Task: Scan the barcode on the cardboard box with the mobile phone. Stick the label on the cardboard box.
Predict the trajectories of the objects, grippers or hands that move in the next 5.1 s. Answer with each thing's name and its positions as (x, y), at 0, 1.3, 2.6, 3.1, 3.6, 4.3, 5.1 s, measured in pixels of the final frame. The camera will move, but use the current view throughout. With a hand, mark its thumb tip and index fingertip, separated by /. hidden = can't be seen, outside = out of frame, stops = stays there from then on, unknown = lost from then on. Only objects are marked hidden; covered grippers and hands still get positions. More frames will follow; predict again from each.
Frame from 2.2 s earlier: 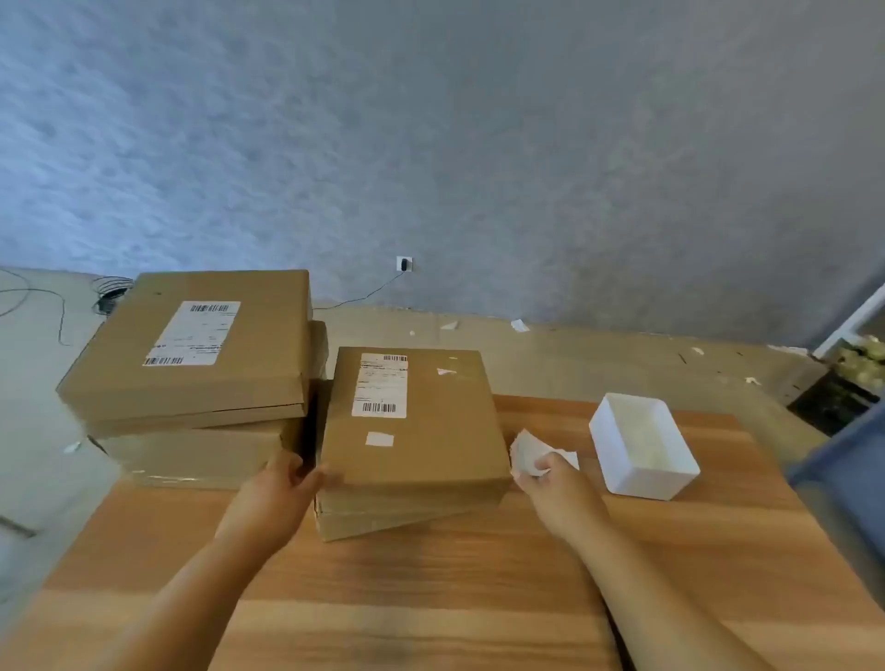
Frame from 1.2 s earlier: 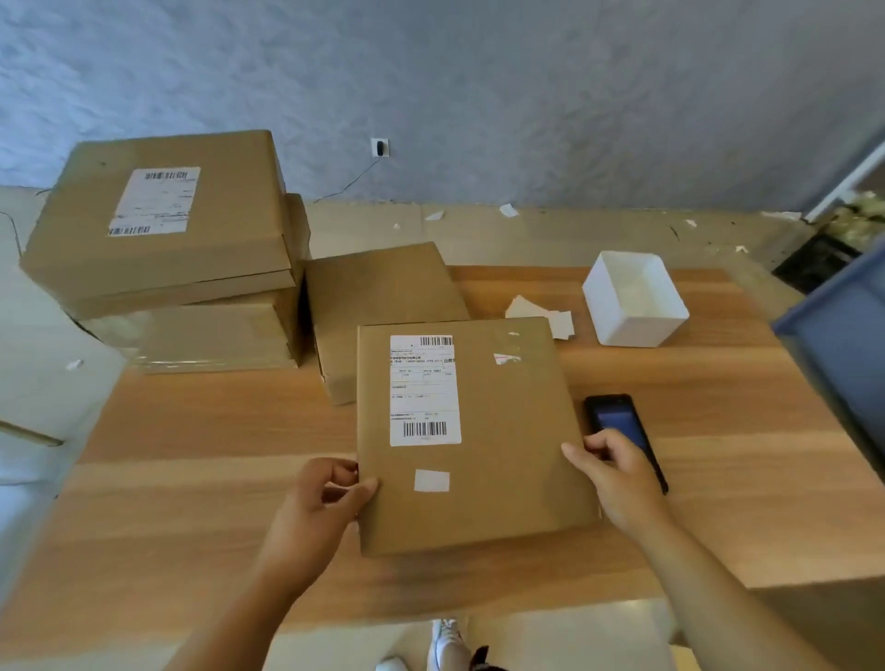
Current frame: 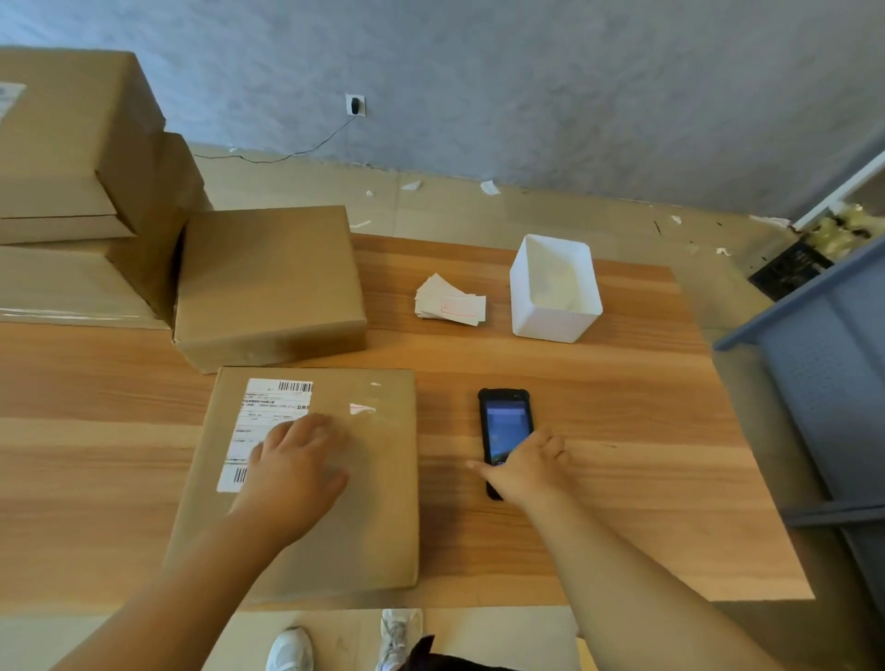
black mobile phone: (507, 434) (370, 451) (540, 484) (539, 494) stops
white label with red stamp: (460, 307) (460, 307) (460, 307) (460, 307) (460, 307) (462, 301) (437, 343)
left hand: (344, 464)/(343, 418) (228, 514)/(208, 462) (323, 461)/(325, 427) (339, 406)/(338, 400) (367, 313)/(363, 304) (362, 306)/(357, 290) (391, 352)/(398, 363)
right hand: (464, 457)/(549, 426) (407, 503)/(396, 430) (509, 497)/(562, 479) (524, 426)/(547, 427) (464, 313)/(479, 315) (485, 300)/(486, 304) (462, 345)/(467, 333)

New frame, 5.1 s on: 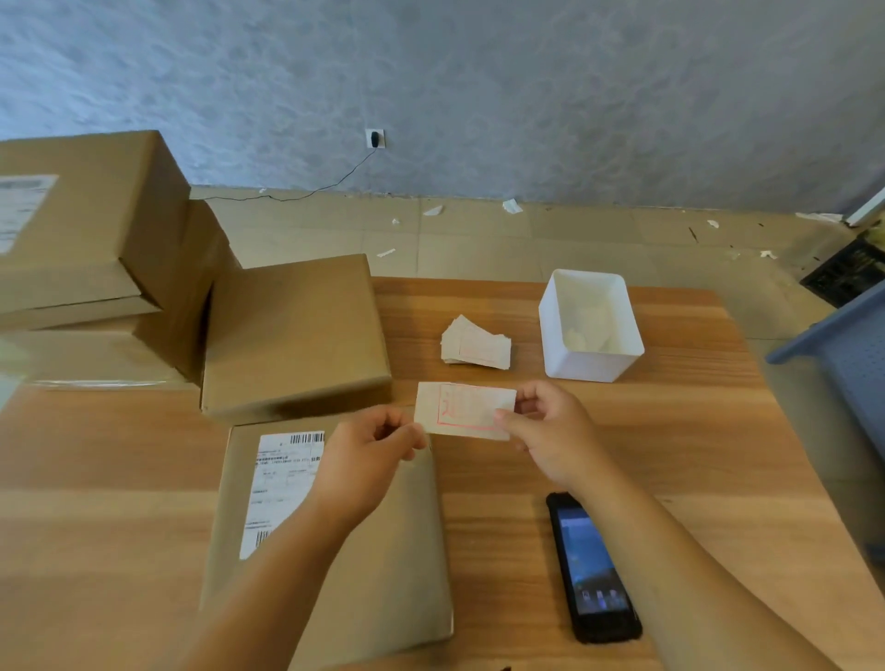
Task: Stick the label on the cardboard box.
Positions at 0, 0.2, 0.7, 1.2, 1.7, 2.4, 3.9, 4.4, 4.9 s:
white label with red stamp: (465, 411) (458, 458) (433, 502) (399, 486) (356, 472) (365, 447) (696, 364) (670, 351) (527, 395)
left hand: (416, 426)/(423, 440) (411, 467)/(418, 482) (364, 500)/(370, 511) (335, 480)/(342, 497) (322, 451)/(332, 463) (307, 436)/(309, 442) (587, 335)/(566, 332) (606, 316)/(608, 343) (502, 395)/(515, 421)
right hand: (491, 412)/(497, 397) (463, 439)/(483, 372) (406, 464)/(407, 473) (371, 450)/(370, 455) (345, 455)/(325, 447) (388, 418)/(370, 432) (721, 355)/(711, 361) (688, 345)/(681, 351) (516, 424)/(516, 409)

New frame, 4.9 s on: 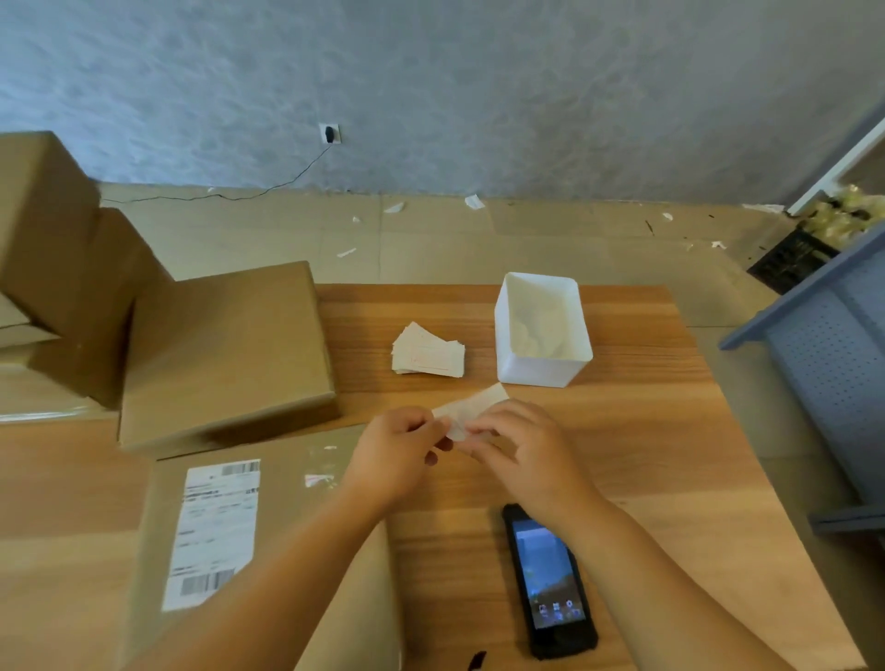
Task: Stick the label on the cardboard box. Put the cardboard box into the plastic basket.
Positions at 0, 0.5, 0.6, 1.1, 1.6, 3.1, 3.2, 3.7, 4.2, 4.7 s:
cardboard box with shipping label and small white sticker: (263, 553) (263, 553) (263, 553) (263, 553) (263, 553) (261, 579) (265, 578) (188, 629) outside outside
white label with red stamp: (470, 411) (355, 500) (334, 513) (328, 528) (329, 519) (332, 518) (332, 518) (272, 550) outside outside
left hand: (444, 412)/(457, 441) (306, 493)/(303, 528) (289, 508)/(284, 541) (277, 538)/(274, 530) (278, 534)/(278, 523) (196, 585)/(165, 537) (187, 593)/(132, 543) (55, 669)/(45, 668) outside unknown
right hand: (457, 444)/(459, 427) (383, 485)/(376, 477) (369, 499)/(365, 495) (367, 518)/(355, 509) (360, 512)/(356, 493) (368, 541)/(386, 510) (366, 546)/(390, 506) (303, 549)/(332, 544) outside outside

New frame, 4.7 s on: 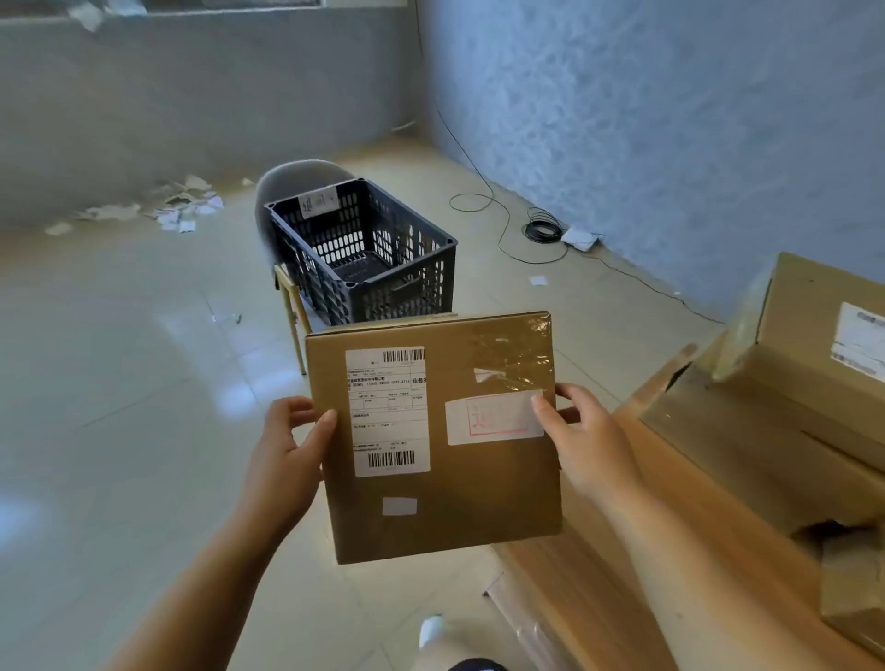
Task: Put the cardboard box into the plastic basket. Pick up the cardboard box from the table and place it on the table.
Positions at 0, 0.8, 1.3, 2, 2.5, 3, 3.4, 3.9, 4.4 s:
cardboard box with shipping label and small white sticker: (440, 436) (334, 173) (334, 156) (338, 210) (332, 221) (329, 225) (329, 225) (329, 225) hidden
white label with red stamp: (495, 416) (372, 178) (368, 169) (361, 219) (354, 230) (353, 233) (353, 233) (353, 233) hidden
left hand: (330, 407)/(318, 399) (252, 144)/(260, 166) (281, 158)/(287, 165) (307, 209)/(297, 214) (307, 222)/(300, 227) (311, 200)/(306, 205) (316, 196)/(310, 200) (386, 208)/(385, 211) (448, 350)/(461, 345)
right hand: (538, 393)/(538, 382) (393, 115)/(401, 153) (382, 122)/(381, 143) (369, 191)/(376, 197) (362, 209)/(365, 208) (360, 181)/(366, 185) (377, 185)/(387, 189) (448, 226)/(469, 231) (508, 396)/(542, 406)

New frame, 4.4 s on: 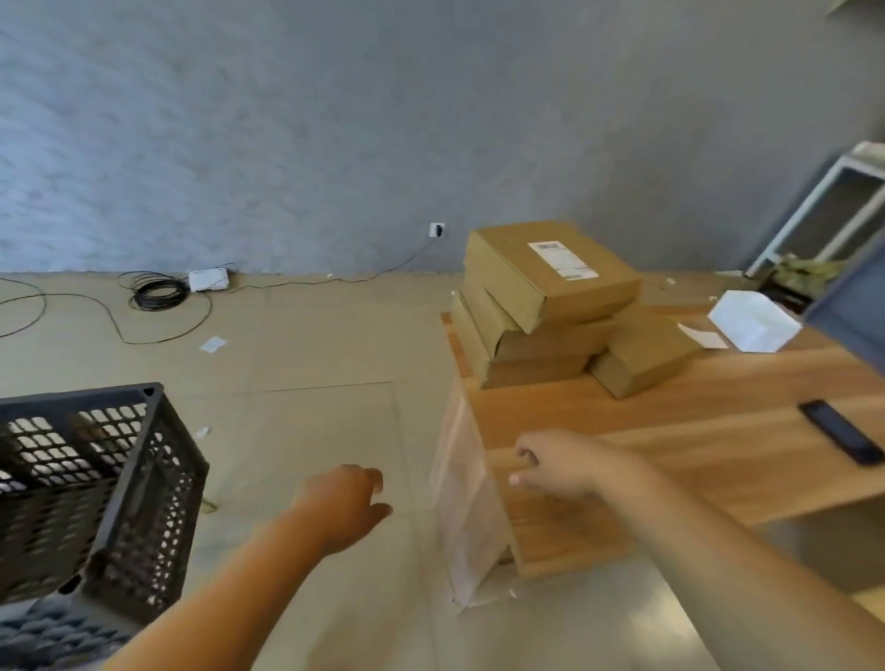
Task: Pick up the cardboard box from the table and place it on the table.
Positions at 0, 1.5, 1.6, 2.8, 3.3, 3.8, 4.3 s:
flat cardboard box with shipping label: (646, 350) (646, 350) (646, 350) (723, 399) (710, 411) (720, 400) (719, 409)
left hand: (393, 499)/(381, 480) (645, 393)/(604, 375) (649, 393)/(606, 378) (687, 375)/(651, 360) (719, 435)/(653, 400) (681, 403)/(655, 394) (683, 417)/(655, 391)
right hand: (507, 474)/(513, 452) (709, 374)/(717, 361) (699, 369)/(705, 348) (747, 354)/(742, 353) (735, 397)/(720, 360) (762, 405)/(774, 393) (767, 420)/(775, 422)

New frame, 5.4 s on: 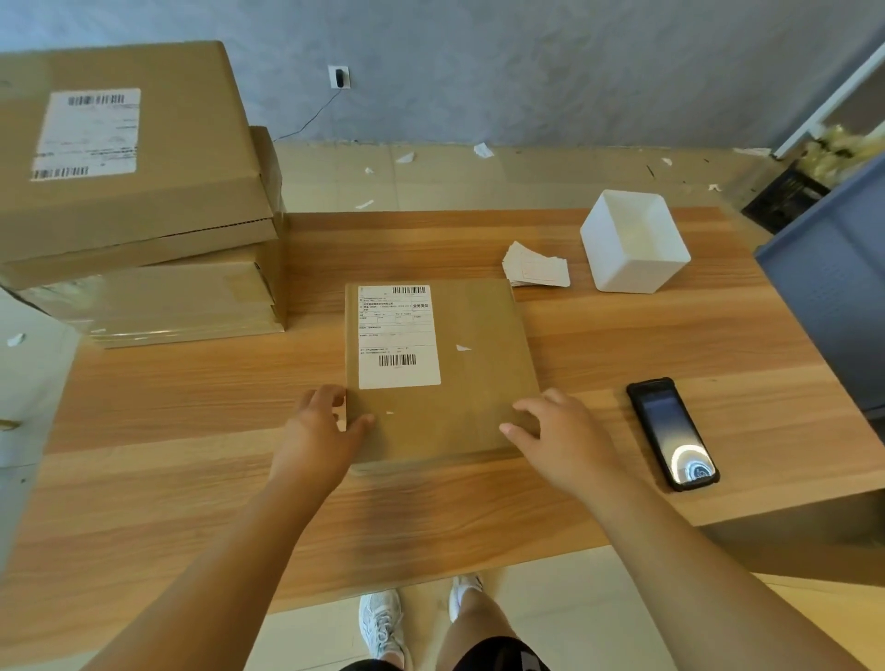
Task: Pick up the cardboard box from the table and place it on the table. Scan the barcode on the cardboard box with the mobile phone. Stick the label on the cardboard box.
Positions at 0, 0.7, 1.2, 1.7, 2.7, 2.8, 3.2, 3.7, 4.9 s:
black mobile phone: (672, 433) (672, 433) (671, 431) (679, 384) (512, 339) (511, 338) (515, 340) (634, 383) (671, 380)
left hand: (369, 413)/(348, 391) (554, 330)/(542, 330) (604, 365)/(598, 363) (573, 360)/(575, 363) (391, 407)/(350, 363) (391, 405)/(350, 362) (389, 399)/(352, 369) (482, 358)/(468, 340) (500, 310)/(487, 278)
right hand: (502, 417)/(513, 396) (675, 350)/(684, 336) (638, 441)/(676, 395) (651, 406)/(681, 366) (530, 371)/(511, 321) (529, 369)/(510, 320) (528, 379)/(527, 325) (611, 396)/(646, 371) (555, 273)/(570, 273)

